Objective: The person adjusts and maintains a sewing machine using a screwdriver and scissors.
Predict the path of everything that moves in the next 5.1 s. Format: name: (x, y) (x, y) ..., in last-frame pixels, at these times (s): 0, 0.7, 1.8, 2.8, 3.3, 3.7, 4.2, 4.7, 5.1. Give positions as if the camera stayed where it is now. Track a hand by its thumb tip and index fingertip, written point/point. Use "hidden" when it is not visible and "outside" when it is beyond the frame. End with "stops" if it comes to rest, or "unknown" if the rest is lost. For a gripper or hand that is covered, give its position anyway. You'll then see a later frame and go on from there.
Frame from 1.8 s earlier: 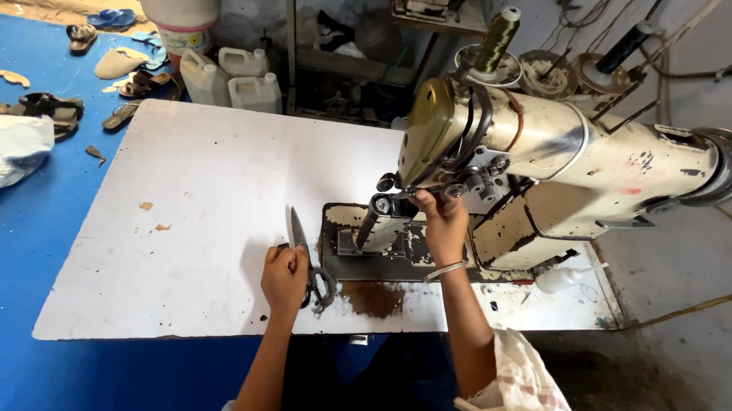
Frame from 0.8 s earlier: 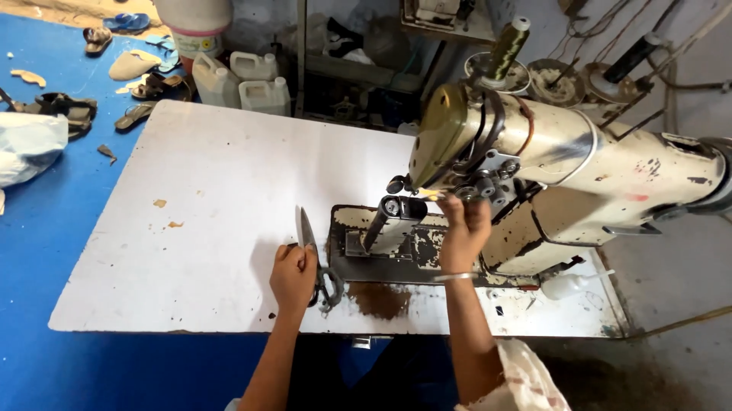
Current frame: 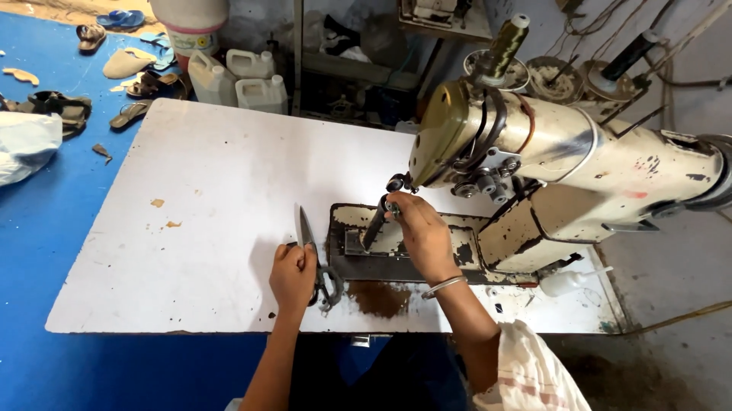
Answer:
green-handled thread snips: (396, 209) (444, 215) hidden hidden (469, 225) (426, 212) (410, 221) (429, 218) (426, 214)
right hand: (397, 216)/(393, 198) (435, 216)/(439, 208) (437, 187)/(432, 184) (456, 190)/(444, 178) (462, 225)/(476, 211) (415, 215)/(429, 201) (407, 222)/(400, 204) (425, 217)/(431, 208) (421, 216)/(422, 205)

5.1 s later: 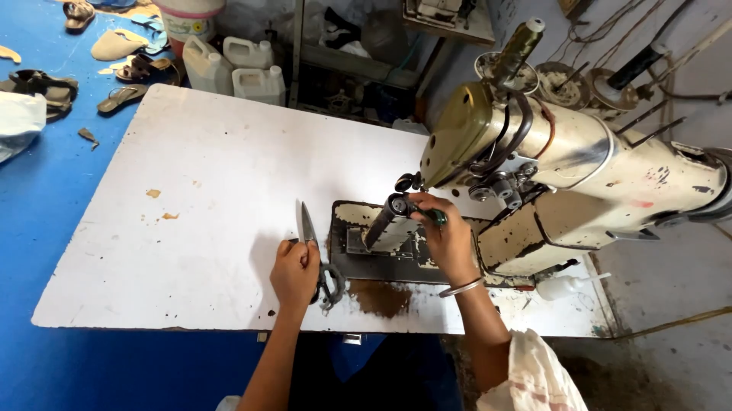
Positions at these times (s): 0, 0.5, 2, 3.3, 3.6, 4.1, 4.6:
green-handled thread snips: (430, 213) (436, 217) (419, 223) (437, 232) (435, 226) (432, 232) (454, 225)
right hand: (424, 216)/(427, 204) (427, 217)/(435, 207) (410, 217)/(417, 208) (424, 227)/(432, 224) (421, 221)/(431, 215) (422, 224)/(429, 222) (445, 229)/(472, 216)

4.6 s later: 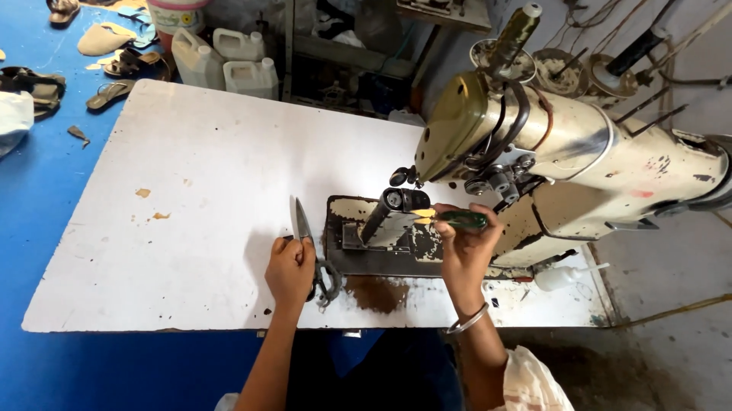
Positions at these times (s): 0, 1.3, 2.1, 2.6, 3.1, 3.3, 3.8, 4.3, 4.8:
green-handled thread snips: (451, 218) (382, 167) (387, 174) (419, 173) (401, 183) (399, 183) (405, 185) (390, 183) (428, 189)
right hand: (442, 222)/(469, 209) (380, 181)/(386, 141) (382, 187)/(386, 151) (406, 189)/(421, 146) (389, 194)/(398, 158) (390, 194)/(396, 158) (396, 197)/(404, 158) (384, 194)/(390, 162) (414, 200)/(431, 164)

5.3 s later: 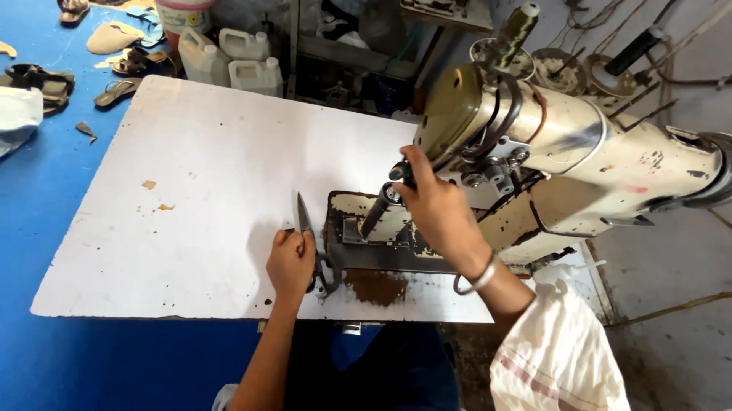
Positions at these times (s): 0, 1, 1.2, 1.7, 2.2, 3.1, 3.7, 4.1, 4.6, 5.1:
green-handled thread snips: (407, 175) (426, 232) (417, 244) (410, 253) (411, 254) (409, 251) (412, 255) (413, 254) (416, 257) (418, 255)
right hand: (399, 187)/(409, 151) (417, 241)/(425, 204) (412, 250)/(421, 222) (407, 257)/(427, 240) (406, 257)/(426, 240) (404, 256)/(425, 238) (408, 260)/(425, 243) (411, 258)/(429, 241) (415, 258)/(434, 243) (414, 258)/(436, 251)

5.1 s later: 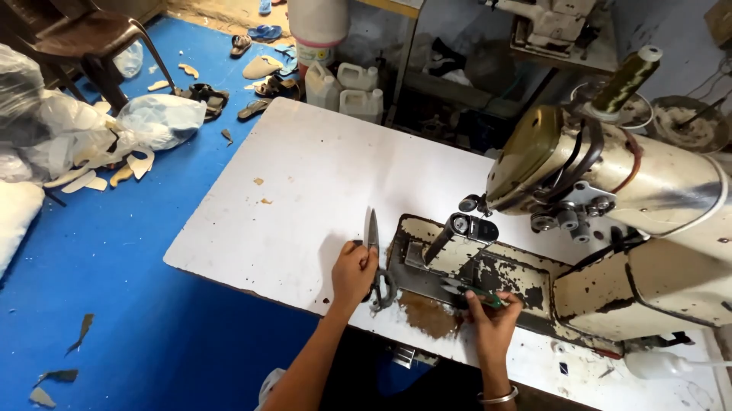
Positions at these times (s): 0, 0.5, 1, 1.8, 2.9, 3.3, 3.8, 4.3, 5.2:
green-handled thread snips: (478, 295) (474, 290) (463, 295) (453, 288) (527, 295) (526, 299) (525, 304) (510, 309) (473, 301)
left hand: (375, 251)/(364, 266) (375, 249)/(362, 265) (374, 249)/(362, 265) (375, 248)/(366, 261) (347, 238)/(361, 230) (350, 237)/(364, 233) (307, 233)/(344, 219) (338, 231)/(358, 234) (345, 235)/(361, 236)
right hand: (473, 296)/(499, 294) (471, 296)/(491, 289) (469, 303)/(475, 299) (466, 300)/(466, 302) (545, 302)/(535, 312) (535, 302)/(525, 317) (541, 301)/(524, 319) (517, 301)/(514, 317) (455, 310)/(469, 313)

